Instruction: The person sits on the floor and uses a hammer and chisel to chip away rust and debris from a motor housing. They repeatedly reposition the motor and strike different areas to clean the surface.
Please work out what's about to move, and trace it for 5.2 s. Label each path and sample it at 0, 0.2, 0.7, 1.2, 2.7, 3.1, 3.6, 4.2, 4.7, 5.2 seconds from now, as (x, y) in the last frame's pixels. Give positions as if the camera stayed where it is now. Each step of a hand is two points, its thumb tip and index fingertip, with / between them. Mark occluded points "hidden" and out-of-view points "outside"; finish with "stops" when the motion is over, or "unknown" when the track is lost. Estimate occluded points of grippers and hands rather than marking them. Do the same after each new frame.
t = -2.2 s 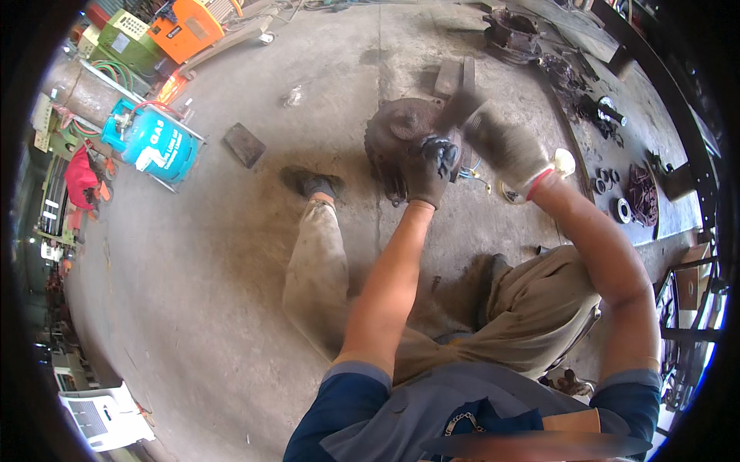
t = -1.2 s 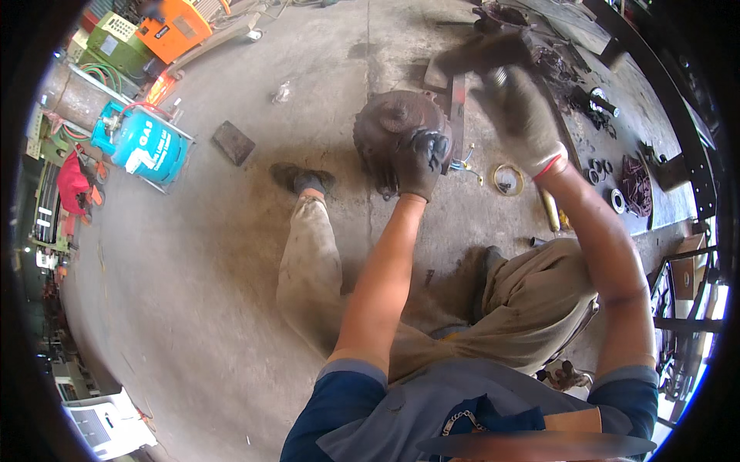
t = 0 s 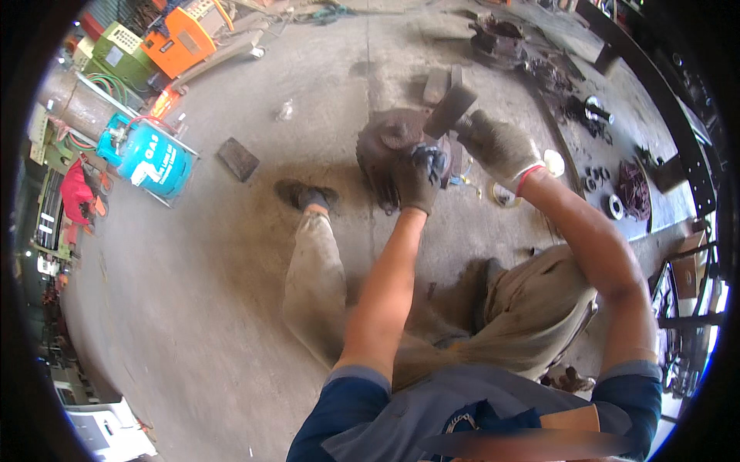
sledgehammer with wooden handle: (451, 112) (472, 79) (460, 93) (500, 49) (457, 95) (441, 132) (448, 111) (485, 50) (449, 117) (479, 47)
right hand: (461, 135)/(468, 110) (465, 118)/(476, 104) (468, 126)/(478, 109) (470, 104)/(486, 91) (465, 135)/(474, 121) (465, 162)/(462, 138) (465, 136)/(473, 123) (479, 109)/(486, 92) (470, 133)/(475, 118) (479, 105)/(491, 95)

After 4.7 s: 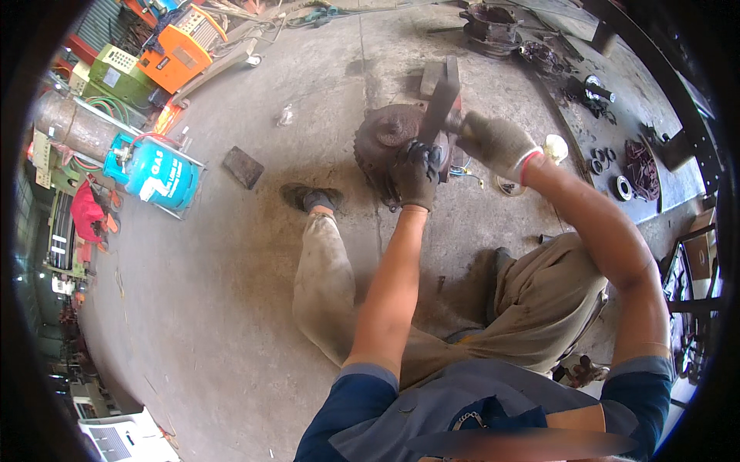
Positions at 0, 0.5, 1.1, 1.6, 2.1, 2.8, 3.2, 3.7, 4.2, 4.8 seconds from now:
sledgehammer with wooden handle: (439, 110) (461, 35) (439, 94) (458, 32) (434, 116) (436, 113) (431, 121) (458, 51) (467, 63) (457, 39)
right hand: (462, 123)/(467, 108) (467, 94)/(480, 83) (460, 121)/(471, 105) (466, 90)/(475, 70) (461, 121)/(470, 99) (456, 123)/(469, 108) (460, 121)/(471, 108) (467, 108)/(475, 93) (468, 116)/(476, 104) (462, 101)/(474, 85)

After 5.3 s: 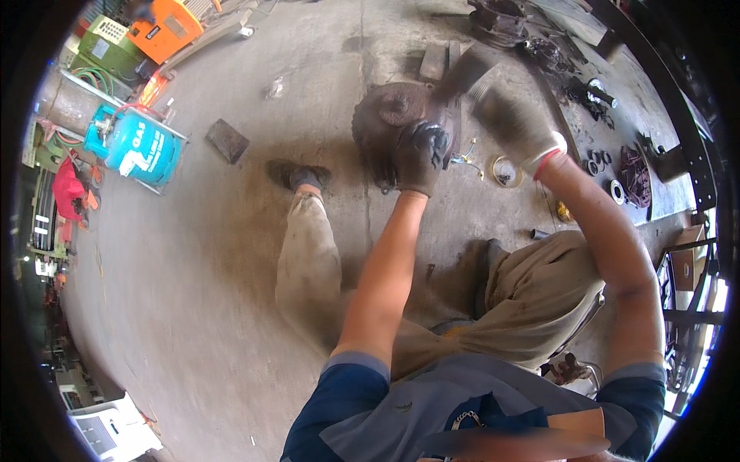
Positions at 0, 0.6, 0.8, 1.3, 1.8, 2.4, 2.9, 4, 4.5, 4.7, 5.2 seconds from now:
sledgehammer with wooden handle: (462, 76) (484, 21) (451, 83) (488, 23) (448, 100) (494, 24) (453, 81) (462, 53) (485, 36) (460, 44) (482, 48)
right hand: (480, 112)/(488, 99) (482, 79)/(493, 69) (472, 102)/(487, 88) (484, 86)/(493, 74) (474, 107)/(485, 96) (482, 84)/(494, 77) (477, 103)/(486, 97) (485, 86)/(494, 79) (478, 94)/(486, 86) (477, 82)/(487, 75) (481, 94)/(495, 86)

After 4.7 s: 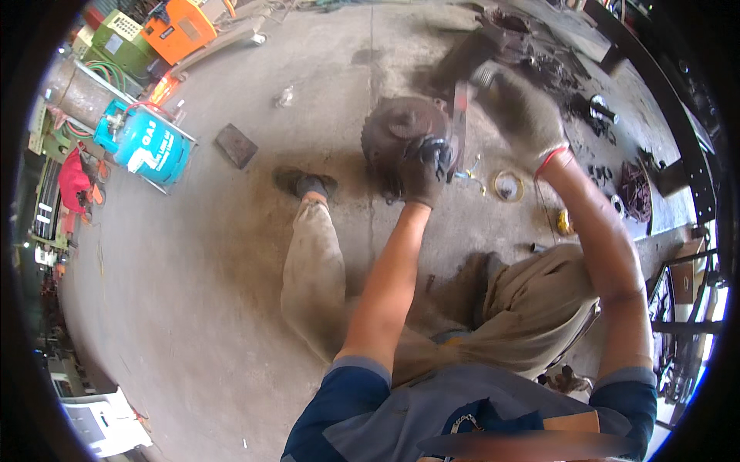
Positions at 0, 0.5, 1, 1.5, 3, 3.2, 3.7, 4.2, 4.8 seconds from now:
sledgehammer with wooden handle: (465, 61) (486, 66) (453, 107) (469, 78) (475, 92) (474, 62) (475, 89) (464, 72) (499, 119)
right hand: (481, 98)/(490, 92) (484, 110)/(498, 102) (474, 129)/(489, 119) (477, 124)/(486, 114) (483, 131)/(494, 122) (483, 107)/(491, 94) (481, 127)/(493, 120) (476, 113)/(489, 99) (521, 154)/(526, 143)

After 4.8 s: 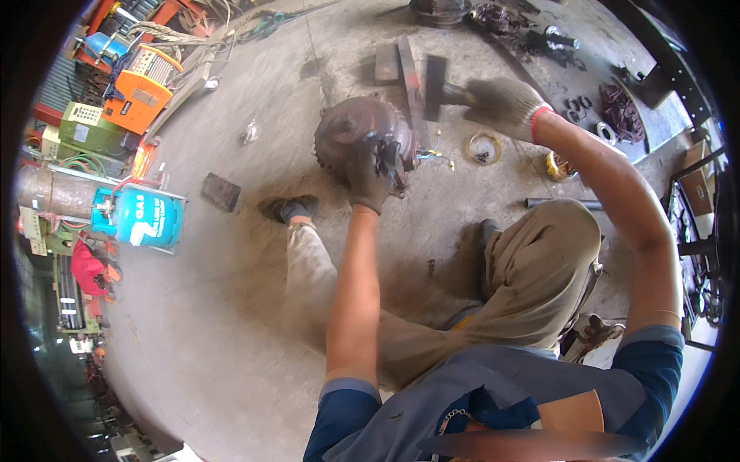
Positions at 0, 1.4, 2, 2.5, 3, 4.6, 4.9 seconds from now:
sledgehammer with wooden handle: (437, 89) (512, 214) (514, 211) (512, 213) (517, 205) stops
small thin metal chisel: hidden hidden (421, 184) (467, 198) (460, 202) stops
left hand: (388, 145)/(383, 138) (366, 143)/(365, 140) (406, 176)/(410, 175) (459, 193)/(458, 193) (428, 216)/(421, 218) (399, 248)/(392, 254) (343, 214)/(352, 228)
right hand: (471, 117)/(474, 104) (513, 237)/(517, 231) (515, 232)/(518, 227) (514, 234)/(520, 234) (525, 210)/(533, 211) (537, 239)/(538, 238) (559, 236)/(556, 240)

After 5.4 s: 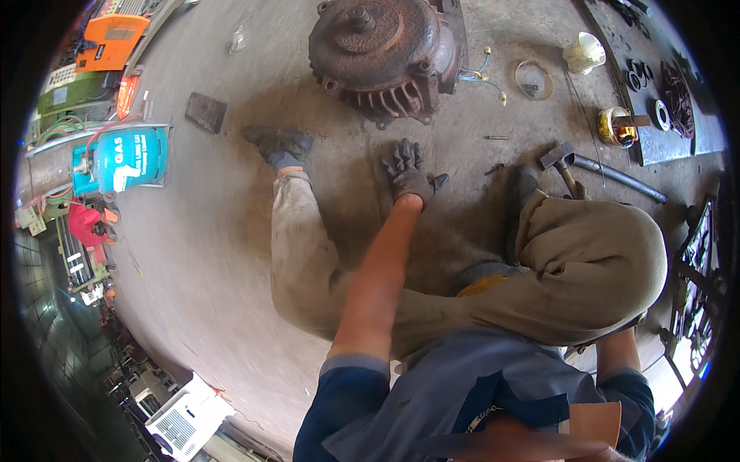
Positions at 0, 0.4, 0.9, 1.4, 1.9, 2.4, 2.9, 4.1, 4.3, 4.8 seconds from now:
dark steel pry bar: hidden hidden hidden hidden hidden (558, 228) hidden hidden (456, 160) (421, 137)
left hand: (446, 177)/(415, 143) (432, 174)/(416, 136) (448, 149)/(414, 128) (426, 192)/(417, 165) (390, 183)/(385, 159) (371, 181)/(365, 163) (418, 168)/(417, 151) (338, 115)/(375, 120) (344, 113)/(370, 178) (392, 91)/(373, 109)
right hand: (589, 198)/(581, 203) (578, 191)/(569, 195) (584, 191)/(589, 184) (525, 164)/(530, 143) (493, 152)/(496, 144) (590, 238)/(588, 235) (523, 225)/(525, 225) (387, 93)/(390, 87) (407, 118)/(404, 97) (422, 154)/(429, 147)

